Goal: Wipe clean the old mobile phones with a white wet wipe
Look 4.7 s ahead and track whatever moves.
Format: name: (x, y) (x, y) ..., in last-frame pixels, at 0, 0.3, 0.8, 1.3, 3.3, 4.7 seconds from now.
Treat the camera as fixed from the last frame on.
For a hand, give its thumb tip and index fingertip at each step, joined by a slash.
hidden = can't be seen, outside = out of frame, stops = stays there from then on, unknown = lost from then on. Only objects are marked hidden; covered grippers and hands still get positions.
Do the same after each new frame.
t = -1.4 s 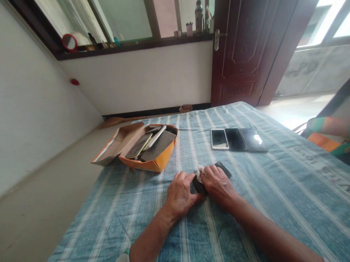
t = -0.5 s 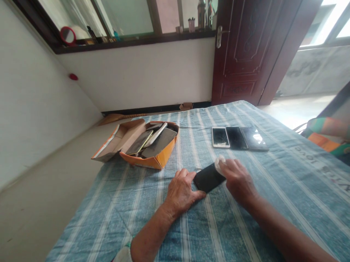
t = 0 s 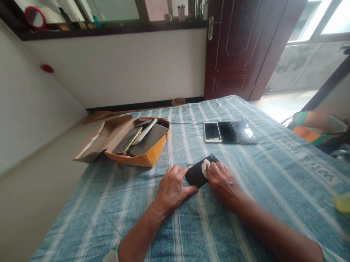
black smartphone: (201, 172) (204, 169) (202, 172) (201, 176) (213, 176) (213, 176)
white wet wipe: (205, 167) (196, 177) (215, 164) (222, 185) (214, 176) (203, 166)
yellow spray bottle: (343, 204) (343, 204) (343, 204) (343, 204) outside (295, 238)
left hand: (194, 188)/(190, 176) (194, 187)/(189, 176) (195, 187)/(190, 173) (196, 188)/(190, 174) (209, 179)/(217, 171) (206, 165)/(201, 154)
right hand: (210, 173)/(207, 172) (202, 185)/(200, 186) (221, 168)/(216, 167) (223, 190)/(217, 181) outside (252, 177)/(243, 156)

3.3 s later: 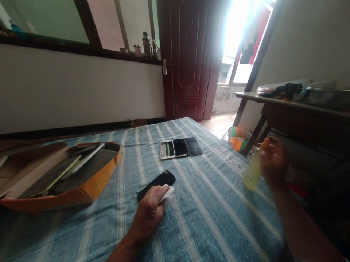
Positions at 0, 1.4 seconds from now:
white wet wipe: (167, 195) (153, 187)
yellow spray bottle: (254, 168) (201, 217)
left hand: (162, 199)/(171, 189) (155, 184)/(153, 175)
right hand: (260, 149)/(268, 137) (184, 182)/(179, 168)

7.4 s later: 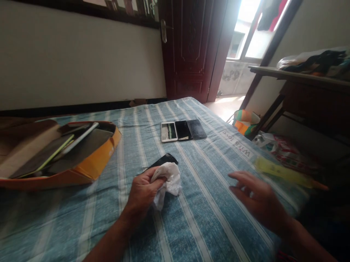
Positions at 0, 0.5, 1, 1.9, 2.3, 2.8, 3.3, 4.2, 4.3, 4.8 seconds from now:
black smartphone: (160, 165) (160, 165) (157, 176) (158, 177) (160, 172) (158, 173) (157, 174) (156, 177) (158, 176) (162, 173)
white wet wipe: (167, 181) (154, 182) (167, 161) (162, 165) (152, 177) (147, 184) (149, 186) (164, 163) (169, 159) (180, 156)
left hand: (168, 178)/(167, 171) (158, 175)/(159, 168) (149, 175)/(147, 169) (156, 194)/(147, 185) (148, 197)/(146, 184) (141, 199)/(145, 182) (141, 200)/(145, 181) (147, 193)/(145, 182) (151, 188)/(145, 182) (152, 188)/(145, 180)
right hand: (235, 188)/(229, 178) (162, 178)/(152, 174) (175, 156)/(170, 160) (168, 170)/(161, 174) (153, 186)/(143, 186) (153, 195)/(139, 195) (153, 198)/(141, 194) (171, 169)/(162, 169) (177, 163)/(168, 164) (184, 153)/(179, 149)

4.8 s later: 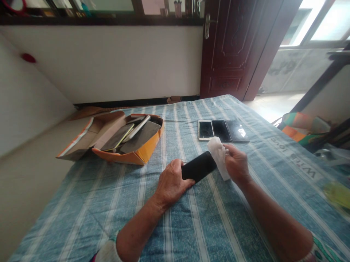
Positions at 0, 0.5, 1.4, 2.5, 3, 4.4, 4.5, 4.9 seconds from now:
black smartphone: (199, 167) (191, 173) (199, 170) (201, 170) (197, 166) (193, 161) (194, 161) (193, 150)
white wet wipe: (218, 154) (202, 162) (213, 158) (209, 157) (215, 151) (196, 150) (201, 147) (209, 146)
left hand: (189, 179)/(184, 170) (192, 178)/(189, 173) (190, 177)/(188, 161) (196, 182)/(195, 176) (194, 171)/(192, 178) (190, 160)/(189, 168) (190, 160)/(189, 166) (188, 152)/(187, 159)
right hand: (224, 153)/(218, 147) (199, 172)/(190, 171) (212, 157)/(207, 153) (212, 154)/(206, 150) (222, 150)/(215, 143) (197, 161)/(192, 155) (202, 155)/(198, 151) (215, 142)/(206, 136)

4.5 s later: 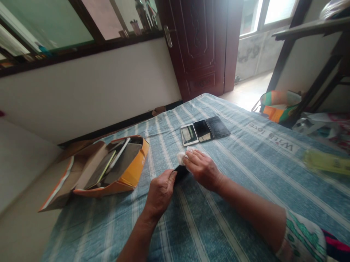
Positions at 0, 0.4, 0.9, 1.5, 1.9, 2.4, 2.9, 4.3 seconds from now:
black smartphone: (181, 172) (178, 162) (171, 171) (168, 174) (168, 175) (170, 176) (171, 173) (163, 171)
white wet wipe: (183, 156) (193, 152) (178, 151) (173, 161) (173, 161) (172, 167) (176, 158) (172, 169)
left hand: (176, 173)/(177, 179) (172, 166)/(175, 172) (168, 179)/(170, 175) (165, 179)/(167, 184) (166, 179)/(168, 183) (167, 180)/(169, 182) (166, 180)/(169, 182) (162, 175)/(165, 171)
right hand: (186, 165)/(182, 161) (197, 147)/(187, 144) (180, 157)/(175, 157) (170, 176)/(165, 172) (171, 174)/(166, 172) (173, 165)/(171, 171) (178, 158)/(180, 166) (173, 157)/(167, 163)

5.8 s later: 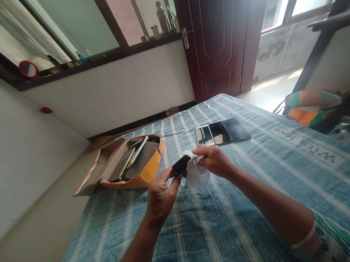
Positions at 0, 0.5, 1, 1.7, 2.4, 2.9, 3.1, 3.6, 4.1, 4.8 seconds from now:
black smartphone: (182, 165) (174, 173) (178, 170) (176, 171) (179, 171) (185, 171) (185, 173) (189, 170) (186, 174) (185, 174)
white wet wipe: (196, 171) (182, 169) (192, 171) (192, 170) (200, 170) (201, 163) (200, 164) (183, 169) (198, 162) (191, 170)
left hand: (180, 175)/(180, 170) (171, 174)/(172, 169) (168, 173)/(167, 167) (168, 173)/(168, 168) (169, 175)/(172, 171) (177, 178)/(180, 177) (176, 177)/(179, 175) (176, 177)/(181, 178) stops
right hand: (196, 160)/(189, 163) (190, 168)/(181, 168) (198, 167)/(193, 172) (199, 169)/(191, 170) (200, 163)/(193, 161) (207, 160)/(199, 161) (206, 161)/(198, 163) (182, 179)/(174, 175) (203, 161)/(195, 162) (192, 166)/(187, 171)

